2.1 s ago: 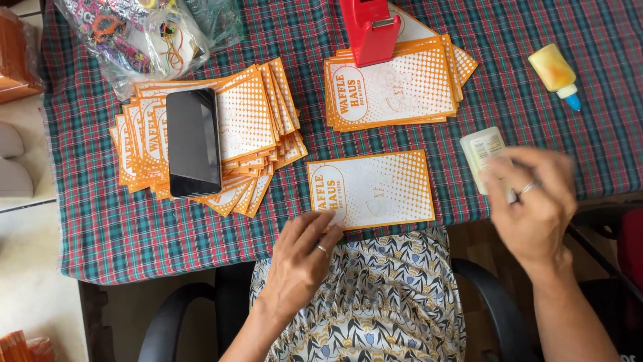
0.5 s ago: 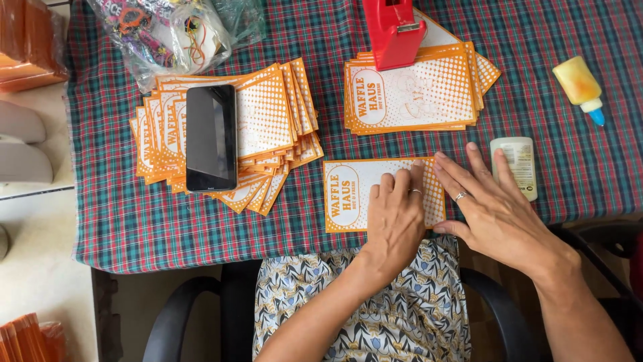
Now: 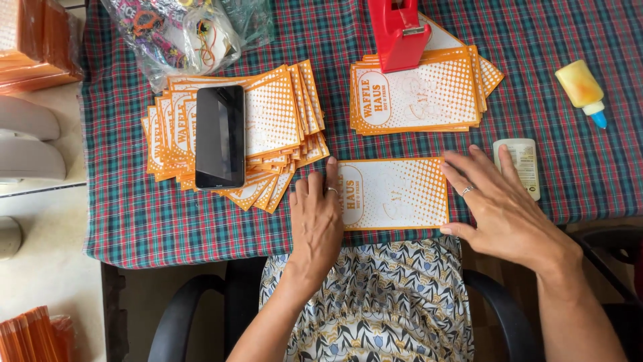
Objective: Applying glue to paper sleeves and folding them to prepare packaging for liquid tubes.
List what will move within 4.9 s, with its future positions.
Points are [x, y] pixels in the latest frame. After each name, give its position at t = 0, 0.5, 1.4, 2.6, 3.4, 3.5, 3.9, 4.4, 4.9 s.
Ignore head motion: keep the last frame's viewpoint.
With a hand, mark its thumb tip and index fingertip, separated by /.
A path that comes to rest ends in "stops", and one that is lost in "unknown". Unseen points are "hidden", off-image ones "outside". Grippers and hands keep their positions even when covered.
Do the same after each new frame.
glue bottle with red nozzle: [518, 171] [518, 171] [518, 171] [518, 171] [518, 171] [518, 171] [518, 179] [505, 146] [495, 132]
orange and white paper sleeve: [388, 194] [385, 214] [266, 115] stops
orange and white paper sleeve: [416, 95] [416, 95] [425, 97] [391, 185] [395, 182] [392, 178] [388, 180] [379, 164] [379, 165]
left hand: [320, 201]/[329, 161] [260, 161]/[187, 129] [258, 158]/[212, 142] [367, 195]/[376, 184] [400, 209]/[396, 183] [447, 255]/[426, 231] [408, 187]/[414, 174] [422, 188]/[408, 145] [423, 189]/[408, 144]
right hand: [443, 233]/[439, 161] [432, 237]/[382, 216] [373, 135]/[360, 108] [406, 223]/[406, 209] [454, 203]/[425, 191] [458, 201]/[420, 185] [501, 186]/[539, 150] [488, 157]/[515, 139] [479, 140]/[505, 126]

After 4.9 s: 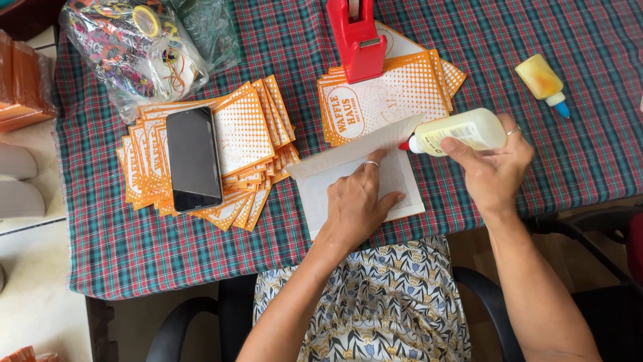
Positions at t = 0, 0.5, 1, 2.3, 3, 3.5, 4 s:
glue bottle with red nozzle: [457, 134] [479, 184] [476, 197] [485, 176] [489, 171] stops
orange and white paper sleeve: [357, 173] [355, 173] [363, 183] [363, 196] [361, 193] [361, 192] [356, 193]
left hand: [400, 194]/[381, 151] [401, 194]/[382, 151] [388, 183]/[375, 185] [336, 248]/[346, 242] [333, 241]/[343, 228] [368, 210]/[355, 178] [378, 258]/[347, 184]
right hand: [446, 141]/[470, 126] [472, 192]/[489, 179] [467, 209]/[485, 194] [476, 173]/[499, 146] [415, 205]/[404, 191] [388, 216]/[385, 156] [366, 258]/[366, 179]

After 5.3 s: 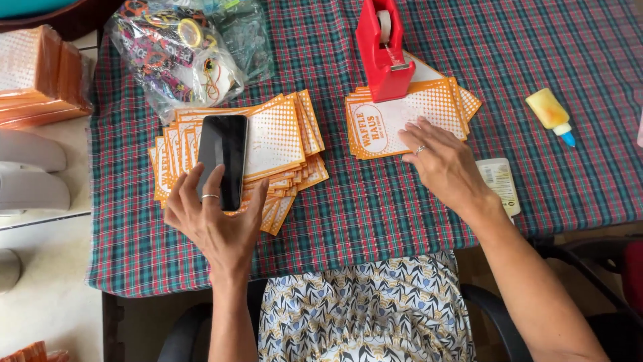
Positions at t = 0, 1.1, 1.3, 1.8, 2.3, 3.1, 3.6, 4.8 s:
glue bottle with red nozzle: [499, 188] [499, 188] [499, 188] [499, 188] [499, 188] [479, 173] [478, 161] [429, 237]
orange and white paper sleeve: [408, 121] [390, 209] [391, 209] [389, 211] [386, 209] [372, 179] [373, 178] [382, 195]
left hand: [262, 179]/[221, 170] [387, 243]/[385, 224] [383, 240]/[382, 228] [385, 216]/[370, 208] [396, 239]/[414, 222] [417, 215]/[400, 169] [417, 215]/[401, 169] [408, 186]/[407, 185]
right hand: [403, 159]/[398, 138] [468, 213]/[467, 191] [477, 217]/[478, 197] [473, 227]/[451, 231] [485, 208]/[512, 178] [466, 182]/[485, 168] [464, 169]/[482, 154] [419, 246]/[423, 229]

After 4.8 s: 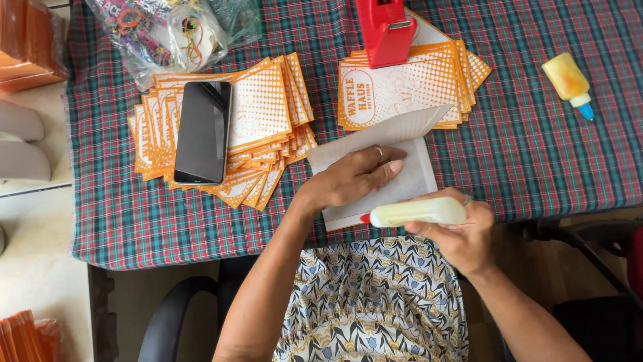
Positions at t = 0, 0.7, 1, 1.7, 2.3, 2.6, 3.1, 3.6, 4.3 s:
glue bottle with red nozzle: [418, 213] [524, 165] [509, 159] stops
orange and white paper sleeve: [374, 169] [384, 187] [379, 186] [375, 185] [376, 185] [376, 186] [376, 185] [378, 185] [348, 195]
left hand: [401, 159]/[402, 160] [412, 255]/[416, 265] [364, 243]/[373, 235] [338, 233]/[351, 220] [357, 237]/[353, 222] [375, 212]/[362, 214] [365, 189]/[372, 151] [320, 199]/[312, 164] [217, 159]/[158, 136]
right hand: [412, 224]/[417, 206] [522, 159]/[546, 132] [501, 167]/[520, 149] [433, 211]/[429, 204] [434, 211]/[421, 173] [435, 209]/[419, 146] [436, 208]/[418, 146] [436, 206]/[419, 142] [399, 185]/[373, 179]

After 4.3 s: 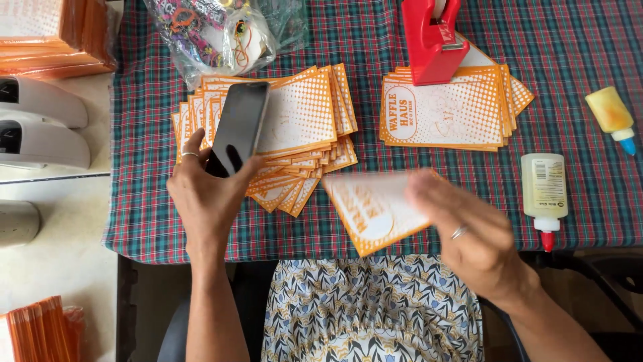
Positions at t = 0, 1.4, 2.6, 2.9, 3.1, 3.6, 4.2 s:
glue bottle with red nozzle: [545, 192] [545, 192] [545, 192] [545, 192] [548, 194] [544, 166] [521, 146]
black smartphone: [237, 129] [254, 135] stops
orange and white paper sleeve: [387, 208] [304, 125] stops
orange and white paper sleeve: [442, 113] [441, 126] [422, 193] [418, 191] [410, 190] [394, 165] [401, 182]
left hand: [255, 160]/[198, 133] [288, 166]/[279, 156] [443, 237]/[438, 211] [440, 206]/[448, 195] [435, 191]/[428, 190] [437, 199]/[421, 155] [444, 209]/[423, 153]
right hand: [439, 202]/[417, 194] [453, 155]/[440, 155] [479, 214]/[459, 213] [528, 187]/[542, 159] [531, 199]/[562, 165] [513, 174]/[543, 160] [493, 152]/[522, 142]

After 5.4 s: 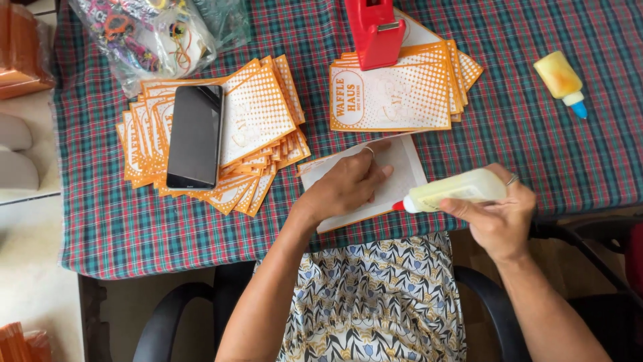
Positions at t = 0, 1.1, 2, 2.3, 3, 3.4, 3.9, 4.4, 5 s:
glue bottle with red nozzle: [455, 192] [492, 164] stops
left hand: [387, 169]/[375, 171] [384, 265]/[404, 272] [336, 237]/[344, 222] [338, 239]/[345, 221] [336, 238]/[345, 224] [336, 237]/[344, 223] [334, 236]/[342, 225] [311, 241]/[333, 217] [333, 234]/[334, 221]
right hand: [443, 203]/[462, 187] [491, 157]/[520, 120] [424, 204]/[418, 199] [423, 203]/[418, 197] [426, 203]/[421, 198] [425, 200]/[420, 195] stops

